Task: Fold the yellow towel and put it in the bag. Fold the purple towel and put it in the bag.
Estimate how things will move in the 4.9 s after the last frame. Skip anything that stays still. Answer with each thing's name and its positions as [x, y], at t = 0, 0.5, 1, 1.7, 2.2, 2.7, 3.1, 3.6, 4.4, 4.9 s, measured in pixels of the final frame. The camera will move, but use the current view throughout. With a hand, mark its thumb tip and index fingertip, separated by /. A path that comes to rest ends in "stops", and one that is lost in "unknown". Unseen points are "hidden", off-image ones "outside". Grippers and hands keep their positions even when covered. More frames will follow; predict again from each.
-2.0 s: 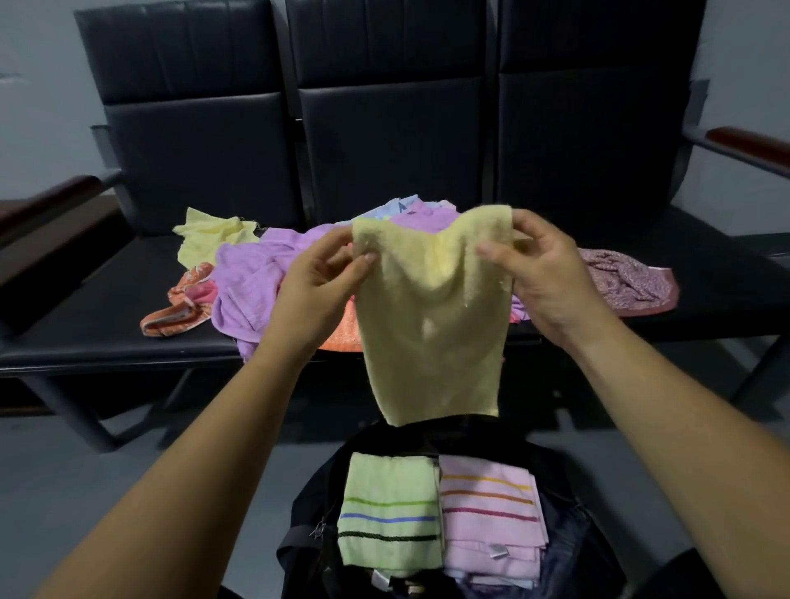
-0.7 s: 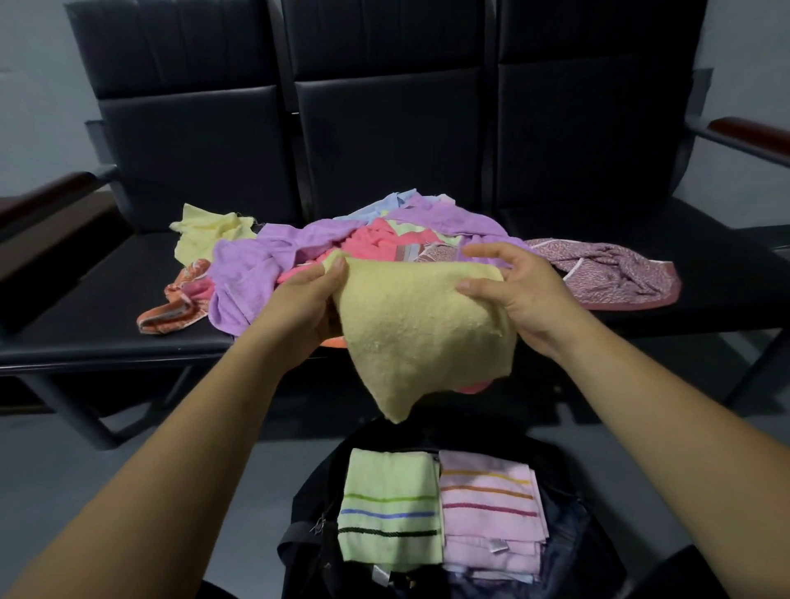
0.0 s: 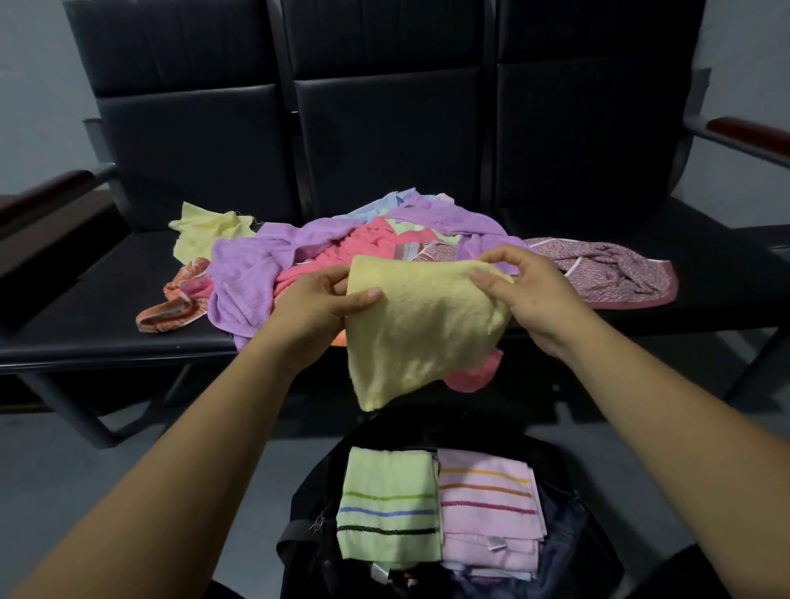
yellow towel: [422, 321] [435, 321] [468, 322] [491, 506] [489, 520] stops
purple towel: [462, 225] [462, 225] [462, 225] [462, 225] [462, 225] [455, 219] [433, 199] [427, 214] [410, 323] [407, 347]
left hand: [379, 291]/[383, 277] [380, 285]/[377, 279] [407, 284]/[410, 256] [452, 444]/[431, 424] [427, 337]/[431, 339] [359, 324]/[356, 313] [358, 314]/[356, 311] [429, 296]/[444, 290] [406, 309]/[425, 326] [417, 332]/[432, 338]
right hand: [467, 272]/[471, 267] [482, 305]/[480, 285] [523, 280]/[503, 280] [527, 450]/[538, 453] [487, 335]/[479, 339] [446, 273]/[467, 237] [470, 234]/[473, 255] [420, 315]/[432, 323] [401, 384]/[412, 374] [429, 315]/[424, 321]

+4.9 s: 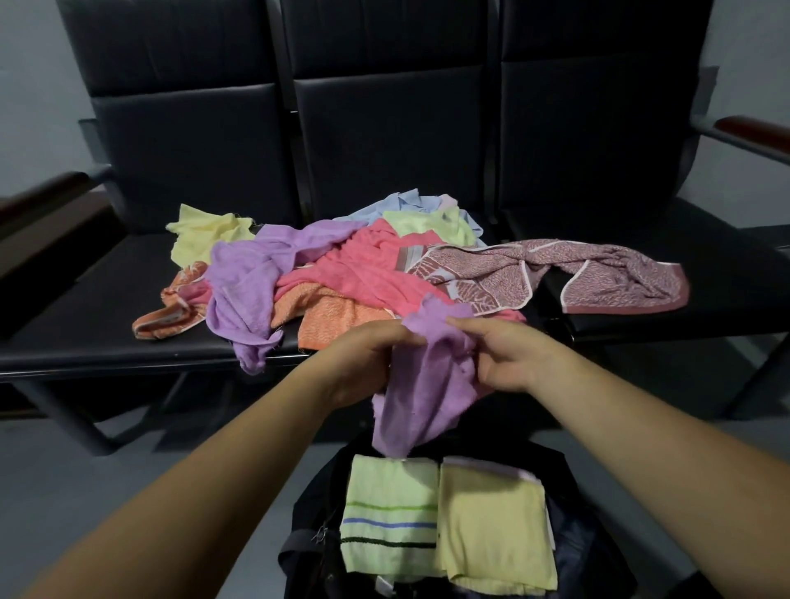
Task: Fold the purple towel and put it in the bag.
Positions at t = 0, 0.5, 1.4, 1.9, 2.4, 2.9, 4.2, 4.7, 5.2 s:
purple towel: [426, 375] [444, 361] [424, 402] [414, 398] [423, 395] [444, 401] [436, 315] [460, 280] [438, 342]
left hand: [425, 342]/[440, 347] [412, 314]/[419, 307] [383, 305]/[388, 317] [313, 285]/[320, 297] [338, 296]/[349, 280] [399, 317]/[416, 316] [381, 235]/[374, 224] [376, 122]/[372, 133] [402, 131]/[427, 186]
right hand: [437, 322]/[431, 329] [455, 314]/[450, 313] [438, 378]/[445, 379] [487, 346]/[509, 341] [498, 298]/[498, 309] [469, 306]/[456, 291] [497, 237]/[503, 227] [536, 80]/[535, 65] [452, 126]/[431, 127]

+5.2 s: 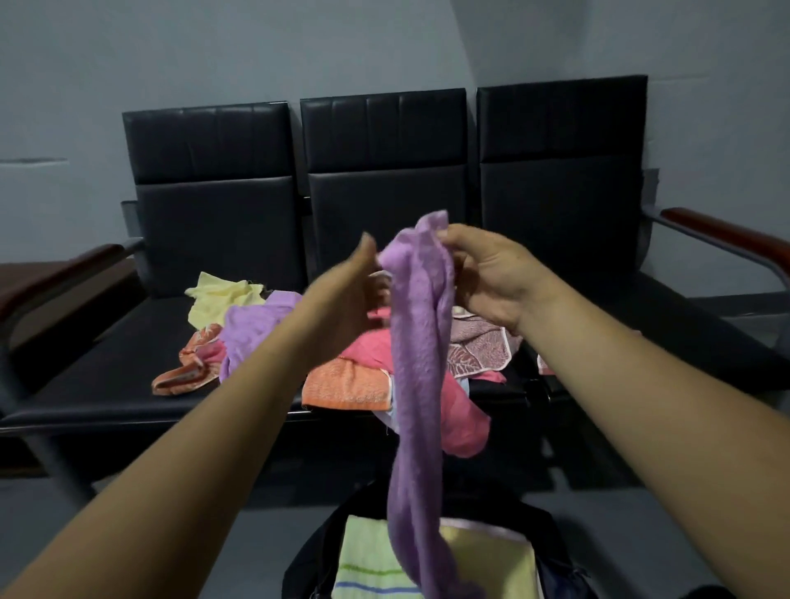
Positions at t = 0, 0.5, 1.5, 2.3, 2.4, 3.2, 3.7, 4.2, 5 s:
purple towel: [420, 395] [434, 398] [429, 389] [423, 406] [432, 394] [422, 394] [422, 378] [421, 404] [413, 423]
left hand: [393, 245]/[412, 278] [429, 394]/[436, 382] [399, 356]/[404, 354] [372, 329]/[382, 330] [376, 327]/[382, 339] [371, 327]/[370, 316] [377, 334]/[375, 315] [371, 332]/[367, 319] [417, 345]/[398, 337]
right hand: [430, 239]/[415, 238] [447, 254]/[444, 257] [455, 314]/[449, 315] [468, 321]/[456, 324] [470, 319]/[457, 321] [459, 319]/[444, 317] [467, 315]/[466, 313] [470, 324]/[463, 317] [411, 346]/[436, 295]

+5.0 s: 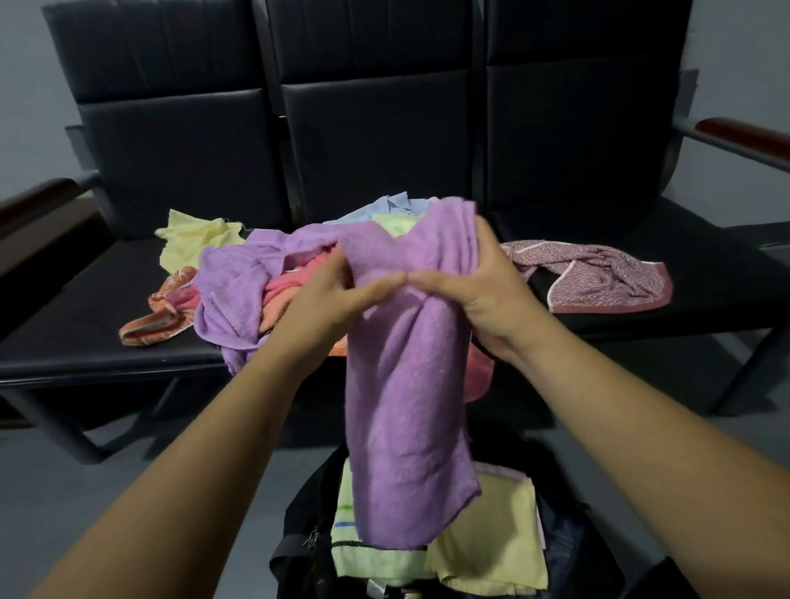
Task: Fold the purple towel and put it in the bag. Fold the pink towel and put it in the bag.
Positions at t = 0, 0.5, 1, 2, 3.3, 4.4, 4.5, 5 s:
purple towel: [409, 374] [408, 320] [422, 336] [425, 330] [384, 457] [377, 509] [377, 497] [377, 497]
left hand: [411, 281]/[389, 273] [371, 259]/[381, 268] [365, 280]/[370, 282] [376, 278]/[373, 277] [350, 419]/[348, 390] [340, 454]/[345, 452] [350, 423]/[355, 426] [348, 306]/[353, 294]
right hand: [404, 283]/[436, 220] [434, 299]/[443, 253] [453, 286]/[442, 263] [471, 276]/[475, 262] [425, 431]/[424, 429] [422, 446]/[417, 450] [418, 428]/[413, 426] [433, 294]/[443, 280]

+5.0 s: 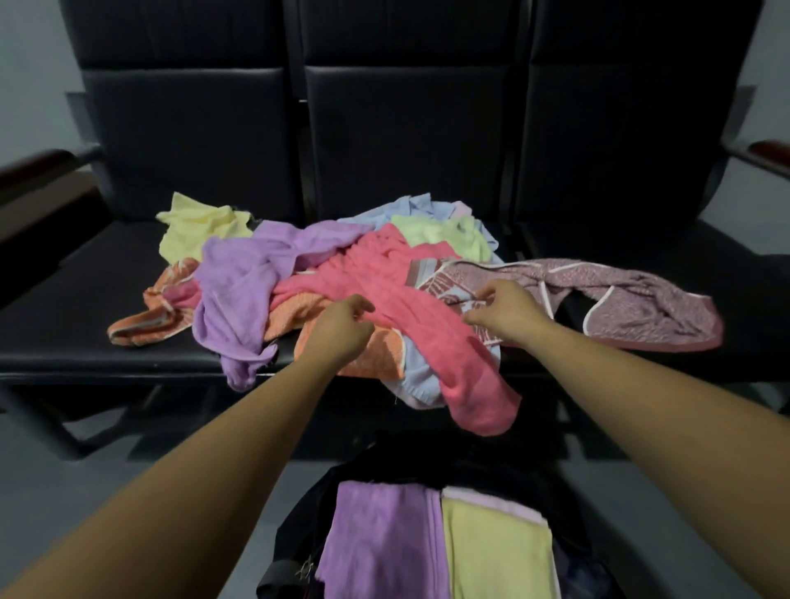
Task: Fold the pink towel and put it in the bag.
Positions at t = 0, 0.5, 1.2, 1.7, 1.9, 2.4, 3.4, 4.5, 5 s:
pink towel: [422, 327] [421, 330] [411, 347] [480, 401] [520, 396] [463, 416] [493, 438] [493, 415] [450, 474]
left hand: [366, 324]/[371, 310] [355, 302]/[356, 295] [437, 161]/[431, 155] [477, 245]/[482, 210] [419, 340]/[415, 334] [498, 257]/[512, 271] [421, 393]/[416, 386] [404, 286]/[409, 272] [475, 270]/[428, 318]
right hand: [462, 318]/[473, 303] [426, 309]/[440, 307] [449, 220]/[453, 193] [548, 63]/[530, 64] [635, 69]/[666, 86] [477, 354]/[470, 339] [539, 246]/[542, 246] [537, 232]/[541, 235] [475, 305]/[486, 323]

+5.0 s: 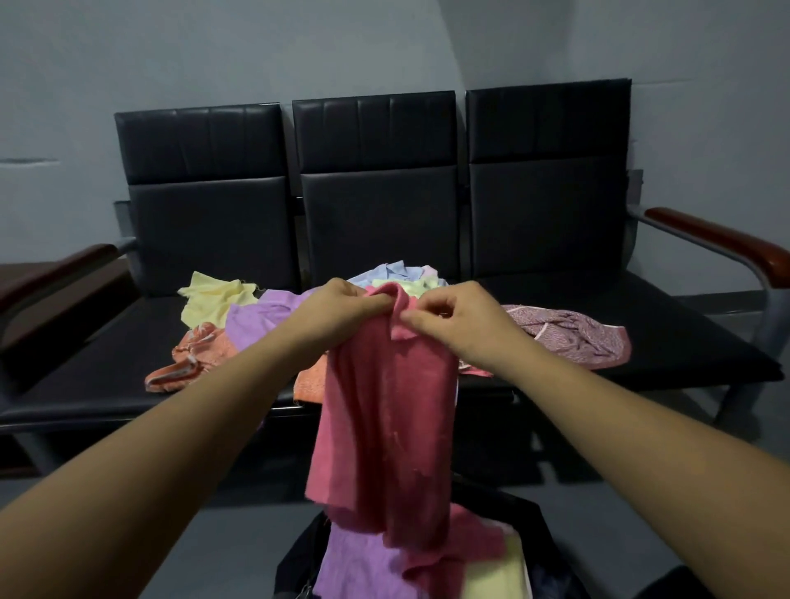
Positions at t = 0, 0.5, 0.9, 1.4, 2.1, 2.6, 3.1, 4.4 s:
pink towel: [391, 420] [420, 409] [397, 417] [422, 334] [446, 384] [426, 377] [438, 324] [423, 340]
left hand: [399, 301]/[374, 329] [340, 377]/[346, 383] [345, 330]/[332, 338] [314, 231]/[319, 210] [392, 254]/[400, 258] [408, 271]/[402, 285] [373, 189]/[375, 187] [376, 170]/[380, 173]
right hand: [398, 319]/[406, 329] [464, 283]/[456, 269] [463, 307]/[465, 296] [515, 193]/[523, 191] [483, 240]/[469, 234] [431, 240]/[430, 256] [490, 172]/[500, 159] [459, 162]/[456, 153]

